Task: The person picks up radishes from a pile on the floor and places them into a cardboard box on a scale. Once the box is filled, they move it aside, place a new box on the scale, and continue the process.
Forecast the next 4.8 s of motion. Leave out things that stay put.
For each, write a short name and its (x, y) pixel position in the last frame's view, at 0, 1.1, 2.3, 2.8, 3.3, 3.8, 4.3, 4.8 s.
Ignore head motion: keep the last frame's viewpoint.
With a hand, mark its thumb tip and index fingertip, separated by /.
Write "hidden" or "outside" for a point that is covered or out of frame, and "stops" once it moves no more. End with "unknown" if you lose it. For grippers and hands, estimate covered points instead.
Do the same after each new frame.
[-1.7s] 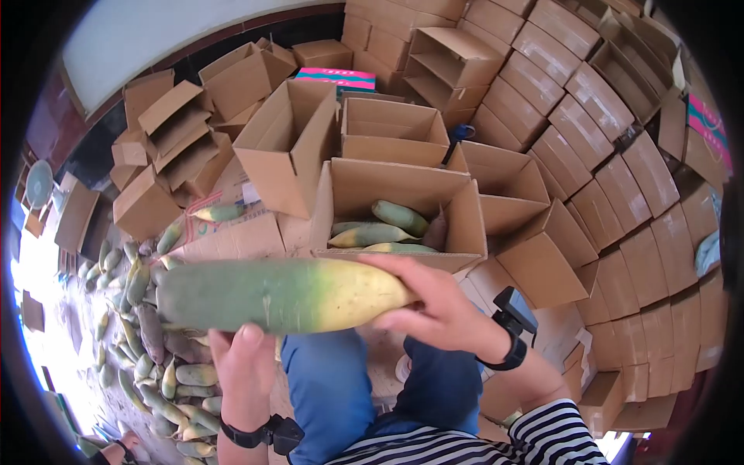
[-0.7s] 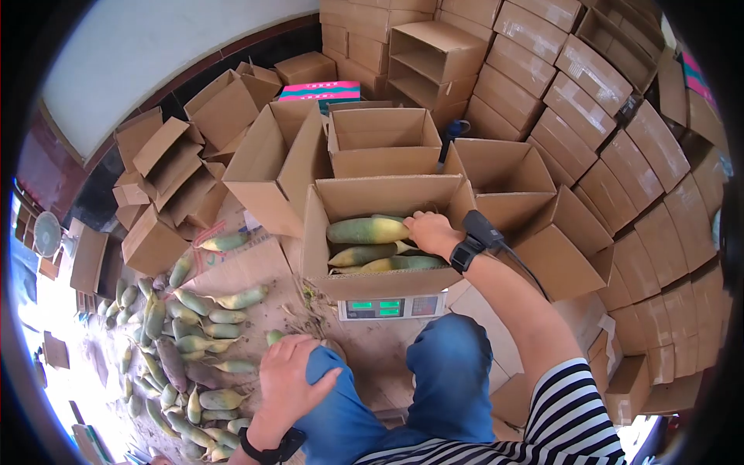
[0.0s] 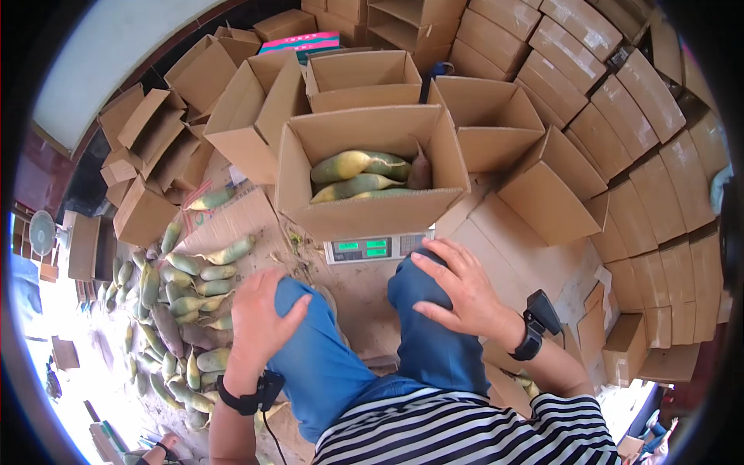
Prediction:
large green and yellow radish: (343, 166) (343, 166) (343, 166) (343, 166) (343, 166) (343, 166) (355, 161) (534, 253)
open cardboard box: (370, 170) (370, 170) (370, 170) (370, 170) (370, 170) (372, 167) (387, 170) (552, 281)
open cardboard box of radishes: (511, 388) (542, 368) (532, 378) (525, 414) (522, 405) stops
left hand: (304, 300)/(283, 275) (298, 291)/(287, 267) (303, 289)/(290, 265) (327, 286)/(310, 262) (288, 199)/(273, 173) (293, 173)/(285, 179) (304, 165)/(302, 170) (508, 255)/(497, 256)
right hand: (421, 304)/(419, 258) (482, 364)/(486, 355) (519, 417)/(524, 418) (508, 453)/(510, 453) (530, 396)/(534, 393) (462, 151)/(480, 164) (469, 161)/(474, 168) (598, 310)/(599, 324)

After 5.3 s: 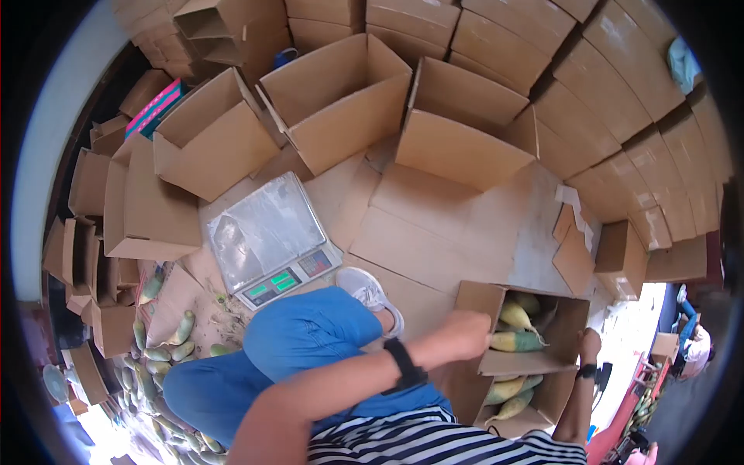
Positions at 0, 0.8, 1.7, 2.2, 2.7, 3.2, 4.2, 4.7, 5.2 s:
open cardboard box: (523, 331) (458, 348) stops
open cardboard box: (465, 126) (455, 128) (226, 191) (214, 234) (230, 222) stops
plump green radish: (223, 350) (223, 350) (223, 350) (223, 350) (223, 350) (226, 356) (80, 319) (203, 257) (223, 253)
left hand: (490, 337)/(476, 332) (186, 382)/(174, 376) (181, 397)/(170, 391) (178, 405)/(169, 397) (234, 400)/(234, 401) (241, 358)/(227, 372) (102, 358)/(82, 321) (256, 386)/(256, 384) (267, 394)/(266, 394)
right hand: (579, 332)/(583, 335) (475, 157)/(475, 131) (203, 286)/(198, 273) (172, 335)/(152, 316) (226, 348)/(216, 341) (225, 348)/(217, 345) (70, 331)/(80, 289) (214, 268)/(201, 237) (232, 251)/(224, 237)

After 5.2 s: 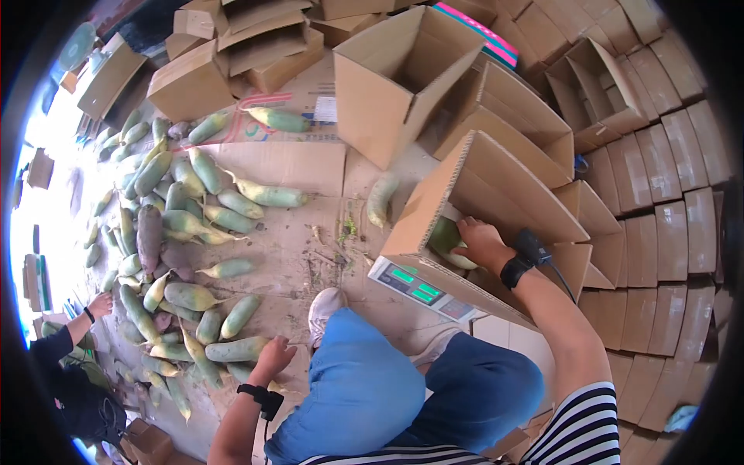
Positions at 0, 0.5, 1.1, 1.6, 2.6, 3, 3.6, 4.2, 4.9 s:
plump green radish: (446, 237) (447, 258) stops
slim green radish: (241, 315) (241, 315) (241, 315) (241, 315) (248, 312) (258, 286) (513, 269) (473, 247) (465, 236)
left hand: (296, 349)/(287, 343) (296, 356)/(287, 348) (283, 381)/(273, 380) (272, 374)/(263, 366) (249, 333)/(232, 317) (266, 311)/(247, 291) (494, 445)/(484, 365) (444, 422)/(440, 382) (407, 434)/(413, 390)
right hand: (457, 249)/(461, 228) (490, 314)/(487, 278) (418, 366)/(411, 352) (415, 367)/(411, 350) (410, 372)/(400, 358) (416, 362)/(399, 342) (490, 401)/(563, 302) (491, 270)/(494, 245) (305, 431)/(272, 413)

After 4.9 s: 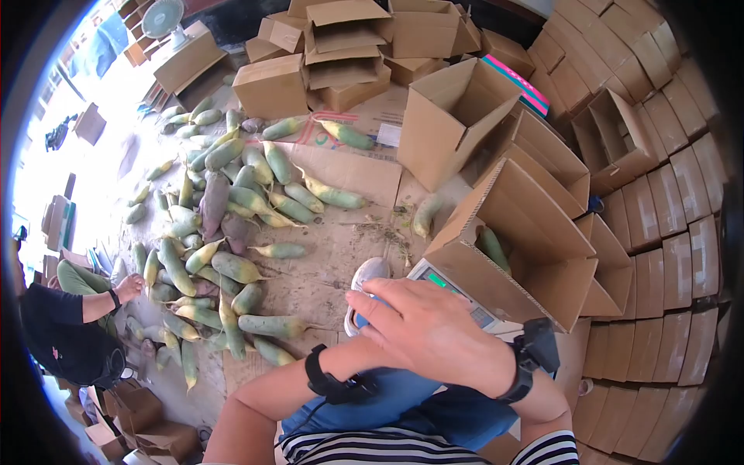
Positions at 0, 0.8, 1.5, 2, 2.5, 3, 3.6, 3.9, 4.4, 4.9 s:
long green radish with root: (335, 195) (335, 195) (327, 193) (294, 237) (530, 214) (483, 241) stops
curved pale green radish: (425, 215) (425, 215) (425, 215) (425, 215) (425, 215) (425, 215) (425, 215) (425, 215) (416, 208) (450, 219)
left hand: (449, 360)/(456, 325) (350, 231)/(345, 214) (346, 210)/(349, 196) (258, 246)/(248, 226) (407, 372)/(412, 299) (429, 374)/(437, 313) (401, 243)/(400, 243) (422, 236)/(424, 243) (406, 206)/(411, 203) (425, 241)/(437, 237)
right hand: (376, 328)/(360, 298) (360, 295)/(351, 266) (397, 272)/(389, 240) (382, 272)/(382, 227) (556, 255)/(584, 215) (526, 246)/(529, 231) (481, 289)/(478, 272) (487, 288)/(487, 264) (490, 291)/(491, 264) (474, 276)/(506, 222)

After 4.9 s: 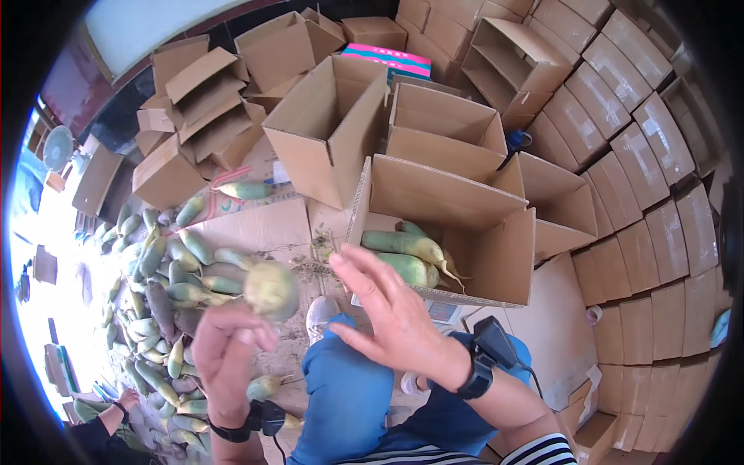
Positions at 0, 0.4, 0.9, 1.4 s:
curved pale green radish: (271, 291) (427, 250) hidden hidden
left hand: (246, 329)/(253, 322) (365, 351)/(363, 295) (289, 387)/(288, 388) (265, 403)/(256, 395)
right hand: (340, 325)/(338, 261) (414, 268)/(433, 220) (413, 256)/(413, 230) (363, 295)/(353, 279)

